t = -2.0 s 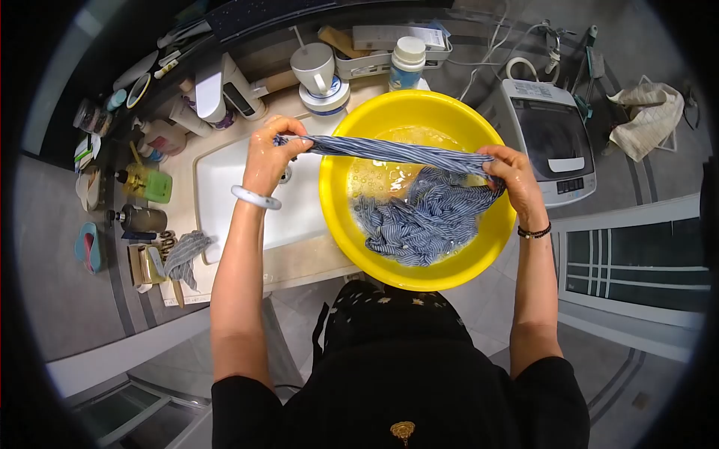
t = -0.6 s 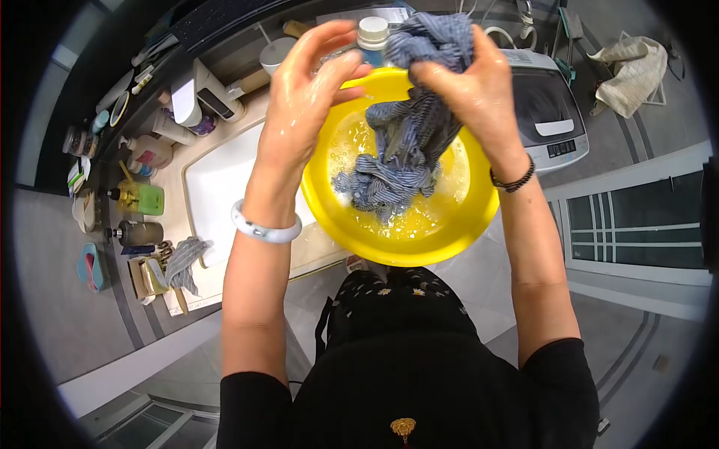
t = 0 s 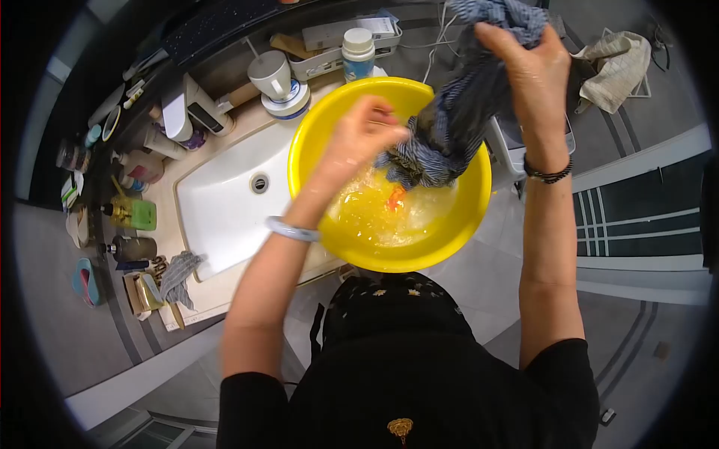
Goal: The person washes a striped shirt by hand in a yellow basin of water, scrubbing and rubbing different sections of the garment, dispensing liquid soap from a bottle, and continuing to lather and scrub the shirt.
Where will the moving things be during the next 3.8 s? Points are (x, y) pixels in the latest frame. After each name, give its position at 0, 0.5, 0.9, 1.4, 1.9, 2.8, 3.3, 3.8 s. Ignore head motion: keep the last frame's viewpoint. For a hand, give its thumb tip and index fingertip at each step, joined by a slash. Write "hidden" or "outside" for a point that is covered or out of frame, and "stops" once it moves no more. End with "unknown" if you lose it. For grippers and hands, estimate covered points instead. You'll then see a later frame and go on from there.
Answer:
blue striped shirt: (466, 107) (472, 110) (452, 112) (466, 125) (467, 171) (432, 160) (400, 162) (421, 158)
left hand: (398, 127)/(394, 120) (394, 143)/(397, 133) (360, 81)/(369, 69) (361, 152)/(354, 125) (401, 253)/(412, 236) (342, 133)/(344, 146) (373, 165)/(366, 124) (327, 141)/(339, 142)
right hand: (485, 25)/(498, 19) (522, 12)/outside (546, 40)/(556, 36) (586, 51)/(589, 49) (622, 92)/(612, 73) (542, 77)/(533, 69) (425, 138)/(412, 119) (476, 108)/(468, 87)

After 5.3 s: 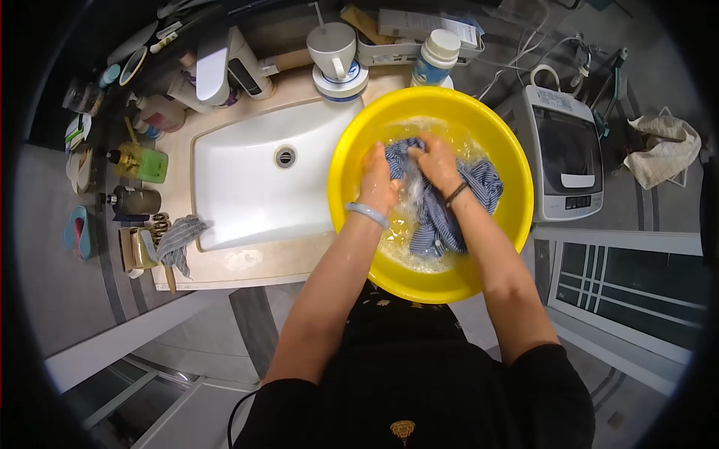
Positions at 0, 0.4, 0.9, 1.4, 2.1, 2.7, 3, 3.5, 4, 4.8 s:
blue striped shirt: (444, 200) (451, 205) (439, 193) (454, 202) (445, 219) (442, 214) (439, 216) (462, 192) (455, 196) (436, 194)
left hand: (375, 144)/(385, 148) (396, 149)/(411, 150) (369, 135)/(383, 132) (392, 147)/(406, 147) (455, 218)/(462, 200) (450, 177)/(446, 174) (448, 176)/(429, 152) (299, 106)/(296, 99) (308, 134)/(304, 91) (385, 179)/(378, 117)
right hand: (409, 149)/(416, 141) (402, 143)/(410, 146) (430, 127)/(435, 130) (394, 142)/(402, 147) (435, 162)/(431, 135) (453, 129)/(446, 136) (450, 130)/(448, 127) (537, 196)/(537, 178) (560, 212)/(566, 196) (465, 147)/(441, 140)

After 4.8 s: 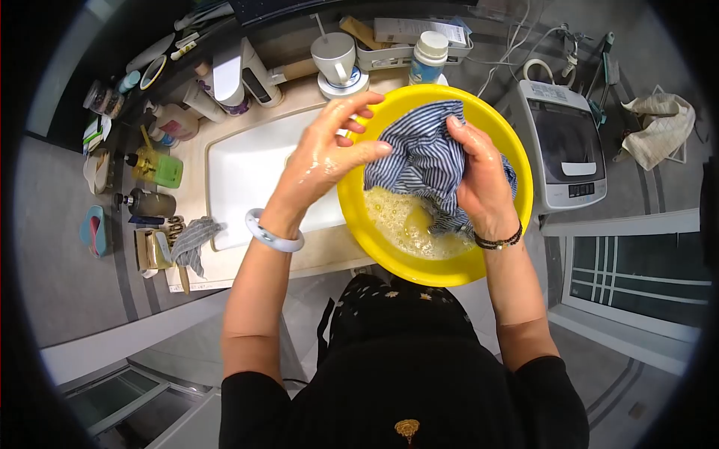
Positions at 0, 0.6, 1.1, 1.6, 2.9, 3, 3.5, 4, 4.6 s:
blue striped shirt: (429, 163) (434, 168) (436, 166) (440, 182) (443, 158) (442, 159) (422, 166) (424, 171) (419, 186)
yellow-green pump soap bottle: (160, 168) (160, 168) (160, 168) (160, 168) (160, 168) (160, 168) (160, 168) (160, 167) (264, 216)
left hand: (383, 153)/(375, 103) (376, 137)/(382, 145) (379, 149)/(387, 140) (386, 165)/(374, 144) (355, 187)/(336, 163) (361, 192)/(345, 171) (145, 178)/(139, 170) (128, 150)/(129, 152) (203, 194)/(199, 202)
right hand: (449, 119)/(429, 116) (465, 130)/(456, 126) (445, 124)/(440, 118) (411, 133)/(412, 127) (452, 123)/(420, 117) (452, 134)/(432, 127) (444, 142)/(425, 129) (439, 166)/(427, 146) (423, 166)/(391, 154)

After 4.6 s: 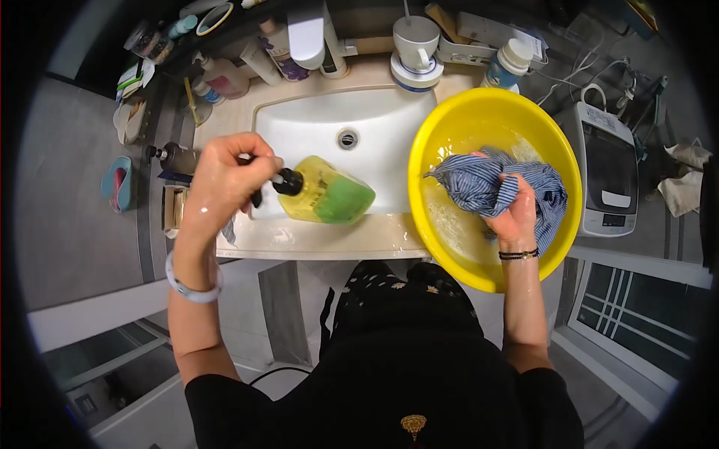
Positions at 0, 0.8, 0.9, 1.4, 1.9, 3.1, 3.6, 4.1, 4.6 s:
blue striped shirt: (497, 193) (471, 225) (465, 228) (449, 233) (478, 207) (485, 180) (498, 190) (512, 193) (517, 195)
yellow-green pump soap bottle: (326, 193) hidden hidden hidden (334, 189) (210, 116) stops
left hand: (278, 162)/(270, 170) (404, 165)/(387, 190) (395, 164)/(380, 191) (383, 164)/(373, 184) (291, 130)/(282, 165) (458, 167)/(459, 122) (459, 163)/(471, 156) (449, 125)/(462, 119) (470, 140)/(482, 134)
right hand: (505, 175)/(474, 155) (419, 186)/(407, 200) (417, 190)/(407, 203) (416, 188)/(402, 207) (494, 156)/(482, 156) (469, 144)/(467, 129) (507, 156)/(501, 143) (442, 158)/(453, 130) (474, 127)/(473, 114)

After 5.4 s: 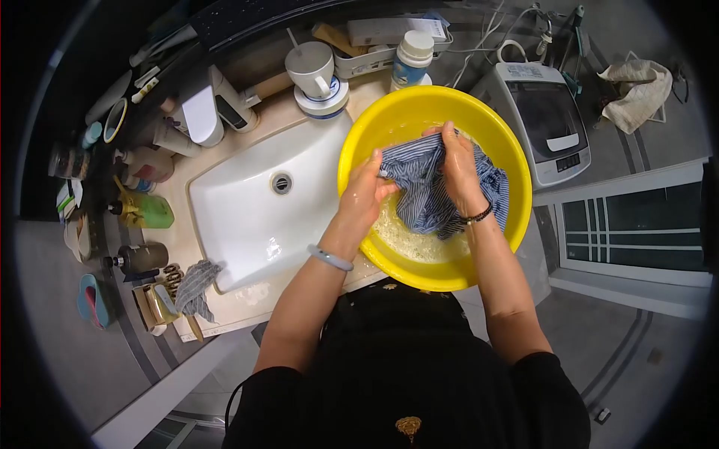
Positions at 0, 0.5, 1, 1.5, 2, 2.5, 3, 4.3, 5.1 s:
blue striped shirt: (438, 185) (458, 190) (458, 195) (459, 190) (461, 192) (445, 186) (442, 183) (455, 196) (442, 192)
left hand: (378, 149)/(392, 147) (383, 154)/(390, 173) (400, 154)/(418, 157) (380, 148)/(393, 148) (404, 146)/(417, 152) (424, 157)/(427, 143) (387, 142)/(395, 140) (404, 152)/(419, 169) (395, 142)/(409, 143)
right hand: (444, 124)/(425, 131) (381, 172)/(389, 176) (402, 151)/(410, 155) (388, 186)/(393, 186) (400, 152)/(413, 167) (442, 137)/(427, 131) (457, 144)/(452, 132) (438, 132)/(436, 142) (492, 151)/(470, 161)

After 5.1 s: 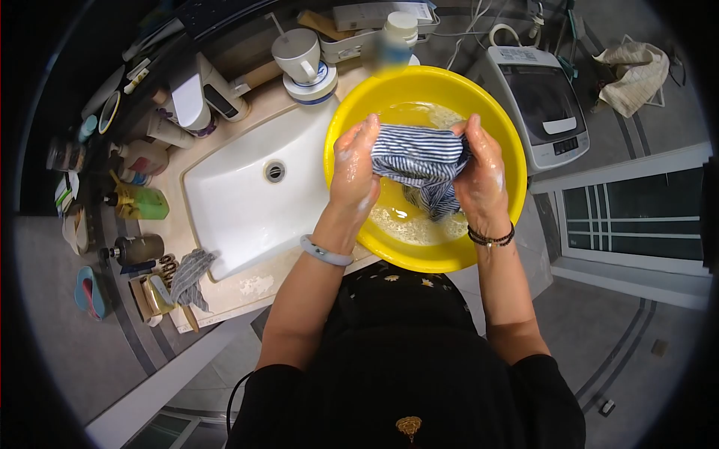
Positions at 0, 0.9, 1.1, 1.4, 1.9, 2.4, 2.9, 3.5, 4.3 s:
blue striped shirt: (425, 163) (427, 159) (411, 156) (439, 152) (472, 165) (451, 176) (442, 160) (466, 173) (441, 174)
left hand: (375, 115)/(390, 115) (359, 124)/(380, 132) (314, 116)/(341, 102) (325, 135)/(326, 121) (413, 111)/(426, 115) (413, 151)/(409, 136) (404, 114)/(413, 113) (425, 137)/(440, 144) (434, 139)/(445, 140)
right hand: (475, 118)/(452, 130) (398, 185)/(396, 119) (408, 196)/(397, 165) (492, 133)/(474, 109) (420, 112)/(431, 118) (437, 150)/(437, 117) (457, 157)/(456, 131) (430, 159)/(435, 161) (444, 133)/(451, 143)

